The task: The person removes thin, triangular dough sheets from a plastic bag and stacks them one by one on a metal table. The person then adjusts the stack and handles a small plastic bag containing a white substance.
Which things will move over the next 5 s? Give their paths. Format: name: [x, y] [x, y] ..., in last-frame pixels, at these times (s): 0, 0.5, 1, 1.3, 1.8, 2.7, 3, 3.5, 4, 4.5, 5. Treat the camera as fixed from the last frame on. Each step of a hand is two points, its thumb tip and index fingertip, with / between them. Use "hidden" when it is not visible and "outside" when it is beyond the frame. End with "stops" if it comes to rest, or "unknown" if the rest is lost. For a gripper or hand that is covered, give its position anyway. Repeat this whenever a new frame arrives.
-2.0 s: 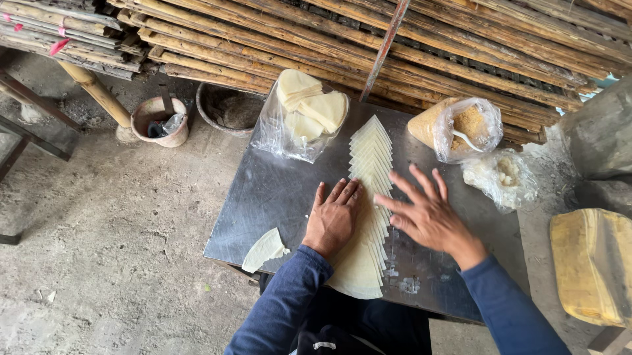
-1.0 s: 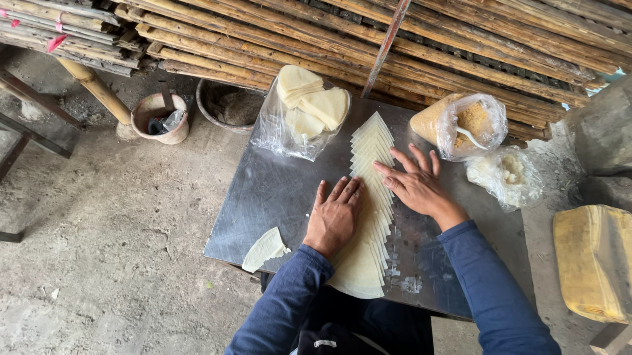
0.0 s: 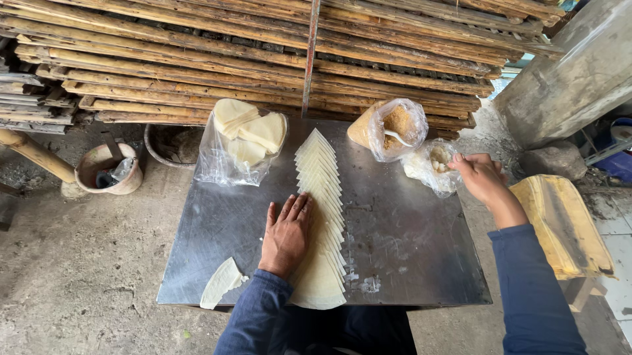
right hand: [457, 160]/[450, 168] [436, 155]/[438, 174] [448, 147]/[442, 159] [445, 153]/[452, 166] [430, 165]/[438, 174] [443, 160]/[446, 161] [433, 152]/[436, 173] [443, 154]/[440, 169] [434, 166]/[438, 182] [465, 149]/[460, 158] [451, 146]/[448, 160]

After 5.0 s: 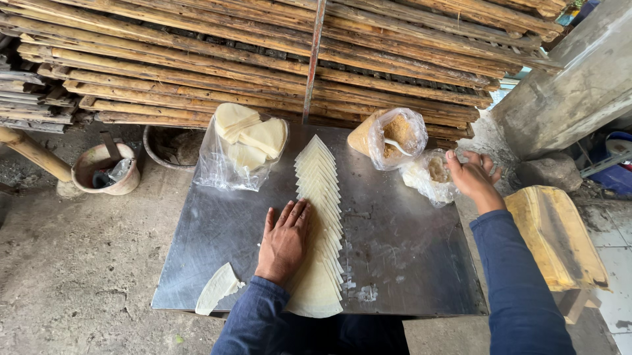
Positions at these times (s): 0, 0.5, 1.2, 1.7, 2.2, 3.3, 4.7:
left hand: [303, 227]/[306, 201] [307, 226]/[306, 202] [304, 227]/[306, 202] [302, 227]/[305, 202] [303, 227]/[303, 203] [304, 209]/[300, 190] [306, 190]/[305, 179]
right hand: [449, 155]/[445, 168] [454, 152]/[449, 165] [455, 150]/[447, 166] [443, 157]/[439, 176] [440, 160]/[413, 177] [334, 208]/[325, 185] [325, 182]/[322, 163]

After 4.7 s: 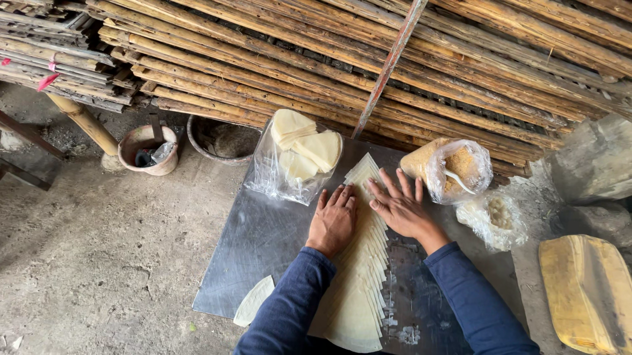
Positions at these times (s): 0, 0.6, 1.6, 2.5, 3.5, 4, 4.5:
right hand: [372, 203]/[370, 182] [372, 208]/[364, 186] [370, 186]/[370, 166] [366, 181]/[368, 161] [378, 164]/[377, 162] [371, 168]/[371, 152] [372, 172]/[376, 157]

